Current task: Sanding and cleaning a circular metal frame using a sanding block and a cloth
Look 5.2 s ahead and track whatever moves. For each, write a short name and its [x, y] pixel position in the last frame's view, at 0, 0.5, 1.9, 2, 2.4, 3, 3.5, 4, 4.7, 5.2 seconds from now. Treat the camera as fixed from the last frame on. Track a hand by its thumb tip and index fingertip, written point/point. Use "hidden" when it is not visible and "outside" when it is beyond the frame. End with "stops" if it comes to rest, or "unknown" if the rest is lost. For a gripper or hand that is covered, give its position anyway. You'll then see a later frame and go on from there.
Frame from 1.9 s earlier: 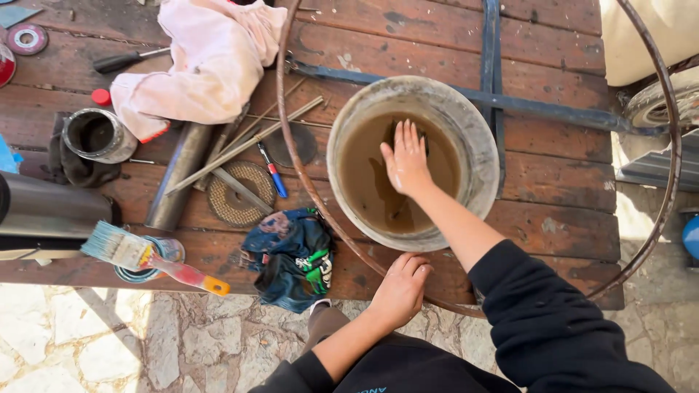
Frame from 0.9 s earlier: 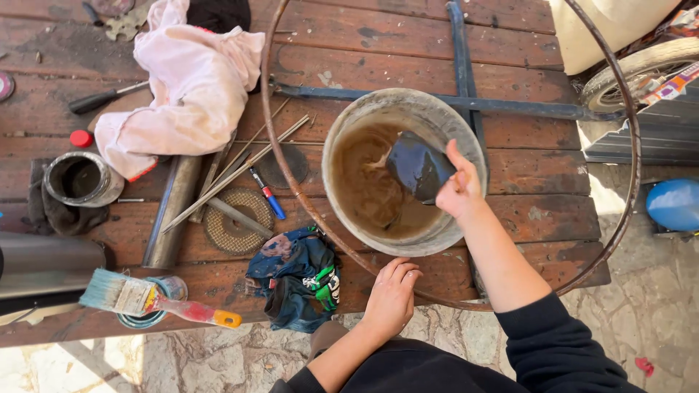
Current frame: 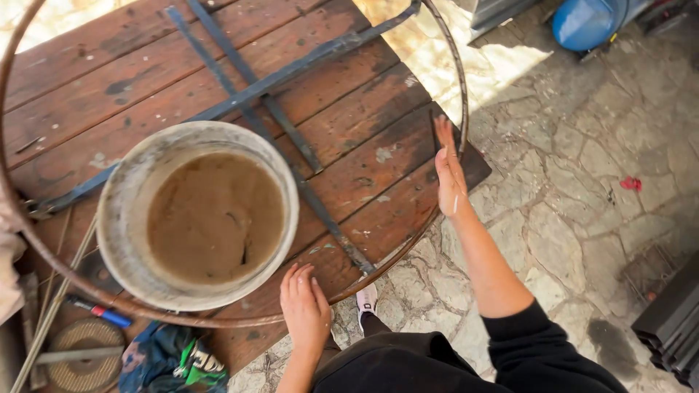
dark sheet of sandpaper: [437, 133] [473, 133] [462, 105] [462, 89] [463, 94] [467, 134] [458, 162] [436, 213] [401, 234] [409, 259]
rusty circular metal frame: [235, 104] [264, 93] [257, 94] [254, 95] [248, 100] [254, 99] [247, 100] [242, 107] [232, 139] [234, 150]
left hand: [312, 282]/[312, 269] [319, 270]/[310, 258] [319, 275]/[306, 260] [320, 275]/[306, 261] [322, 276]/[306, 261] [320, 277]/[305, 261] [322, 272]/[304, 259] [323, 274]/[309, 261] stops
right hand: [437, 157]/[439, 142] [444, 146]/[447, 125] [497, 73]/[492, 103] [493, 58]/[490, 90] [484, 63]/[477, 93] [484, 99]/[472, 113] [478, 137]/[452, 149] [462, 192]/[430, 190] [454, 233]/[442, 261] [442, 257]/[448, 289]

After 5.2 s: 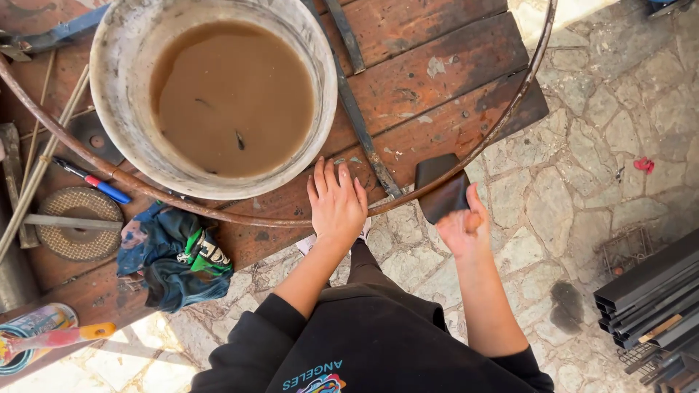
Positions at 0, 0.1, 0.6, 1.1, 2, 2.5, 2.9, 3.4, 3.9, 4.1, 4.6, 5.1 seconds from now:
dark sheet of sandpaper: [442, 187] [449, 177] [422, 185] [422, 182] [412, 186] [435, 175] [460, 165] outside [530, 87] outside [557, 6] outside
rusty circular metal frame: [273, 5] [273, 14] [270, 17] [255, 15] [245, 14] outside outside outside outside outside outside outside
right hand: [480, 191]/[478, 224] [478, 171]/[468, 196] [401, 211]/[420, 178] [417, 196]/[425, 188] [402, 200]/[422, 167] [415, 192]/[437, 161] [444, 187]/[466, 153] outside [512, 104]/[537, 68] outside [543, 17]/outside outside

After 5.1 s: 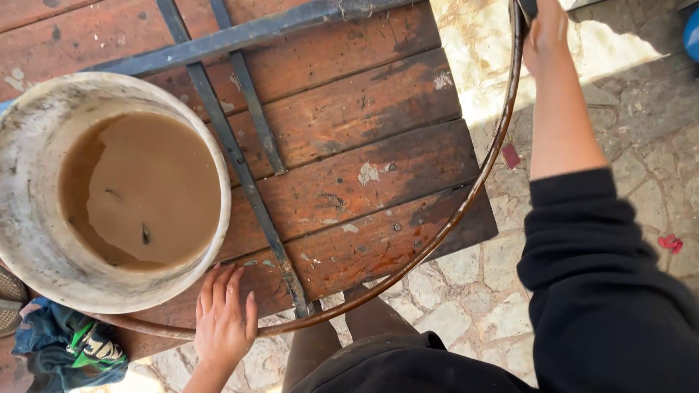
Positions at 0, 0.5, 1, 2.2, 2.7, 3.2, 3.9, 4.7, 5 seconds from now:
dark sheet of sandpaper: [525, 11] [516, 26] outside [511, 80] [518, 53] [518, 93] [496, 165] [448, 209] [460, 201]
rusty circular metal frame: [213, 46] [204, 53] [213, 50] [197, 56] [204, 55] [197, 58] [197, 86] [166, 103] [173, 115]
right hand: outside/[537, 12] [543, 61]/[553, 19] outside [484, 88]/[505, 62] [533, 48]/[512, 44] [554, 61]/[504, 68] [525, 144]/[498, 168] [417, 233]/[458, 222] [434, 218]/[471, 212]

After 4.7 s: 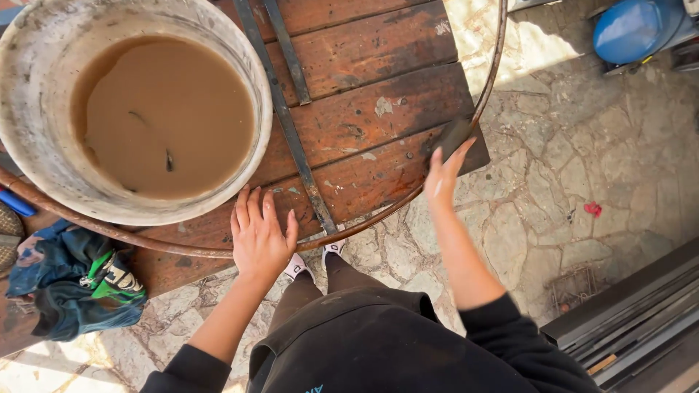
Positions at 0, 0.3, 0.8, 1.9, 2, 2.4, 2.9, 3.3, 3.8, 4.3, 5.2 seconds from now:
dark sheet of sandpaper: [451, 140] [457, 139] [442, 159] [409, 125] [306, 97] [175, 120] stops
blue rag with green and white print: [76, 279] [76, 279] [76, 279] [76, 279] [76, 279] [46, 315] [267, 318] [409, 279] [370, 198] [435, 159] [428, 171]
rusty circular metal frame: [218, 5] [224, 19] [235, 57] [198, 26] [198, 26] [198, 26] [198, 26] [198, 26] outside outside outside
left hand: [292, 215]/[270, 194] [289, 218]/[272, 196] [287, 219]/[271, 197] [103, 308]/[62, 307] [102, 313]/[55, 314] [52, 362]/[44, 348] outside [349, 341]/[358, 306] [293, 226]/[277, 208] [279, 226]/[268, 205] [266, 231]/[262, 209]
right hand: [435, 149]/[467, 140] [442, 144]/[473, 138] [423, 171]/[453, 167] [364, 174]/[418, 122] [248, 171]/[274, 107] [135, 260]/[121, 218] [312, 282]/[308, 254] [448, 266]/[445, 256] [337, 230]/[347, 225] [424, 170]/[427, 164] [417, 181]/[426, 185]

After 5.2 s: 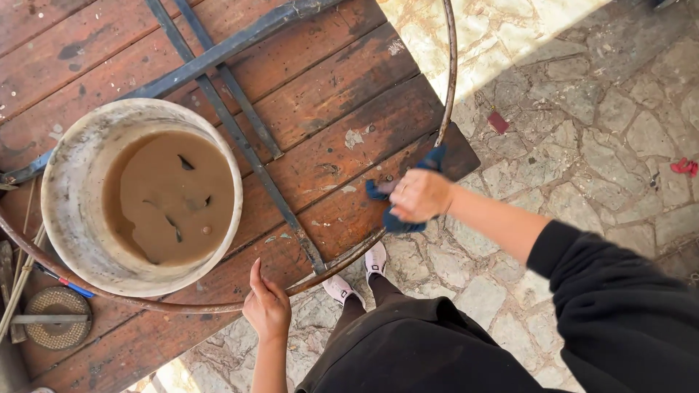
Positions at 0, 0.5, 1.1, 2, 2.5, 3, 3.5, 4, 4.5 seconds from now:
blue rag with green and white print: [406, 193] [436, 86] [391, 192] outside [421, 13] [425, 4] [426, 32] [444, 102] [377, 206]
rusty circular metal frame: [202, 66] [202, 67] [191, 71] [201, 66] [199, 63] [195, 71] [202, 73] [187, 76] [175, 79]
left hand: [262, 279]/[254, 261] [259, 279]/[253, 263] [268, 275]/[257, 260] [267, 290]/[260, 268] [273, 282]/[259, 264] [276, 287]/[259, 266] [272, 287]/[261, 268] [278, 289]/[258, 270] [283, 280]/[260, 265]
right hand: [390, 208]/[404, 208] [435, 86]/[465, 53] [374, 215]/[416, 202] outside outside outside outside [443, 95]/[471, 80] [362, 219]/[396, 221]

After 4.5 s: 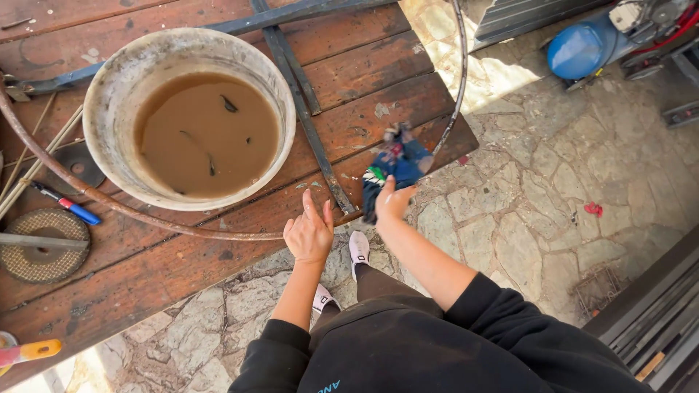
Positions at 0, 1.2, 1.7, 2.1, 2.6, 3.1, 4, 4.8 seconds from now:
dark sheet of sandpaper: [217, 135] [217, 135] [214, 133] [179, 109] [215, 90] [302, 85] [424, 161] [408, 179]
blue rag with green and white print: [395, 169] [266, 310] [183, 359] [144, 301] [144, 275] stops
rusty circular metal frame: [235, 26] [249, 34] [249, 34] [249, 34] [249, 34] [249, 34] [260, 52] [256, 84]
left hand: [328, 204]/[307, 189] [240, 305]/[247, 280] [173, 359]/[163, 368] [162, 301]/[137, 311] [196, 266]/[151, 265] [301, 229]/[279, 213] [315, 190]/[294, 179] [315, 188]/[295, 180]
right hand: [384, 178]/[410, 184] [235, 319]/[228, 287] [216, 161]/[212, 162] [161, 87]/[168, 86] [212, 70]/[219, 70] [327, 69]/[331, 68] [418, 178]/[422, 171] [389, 203]/[393, 168]

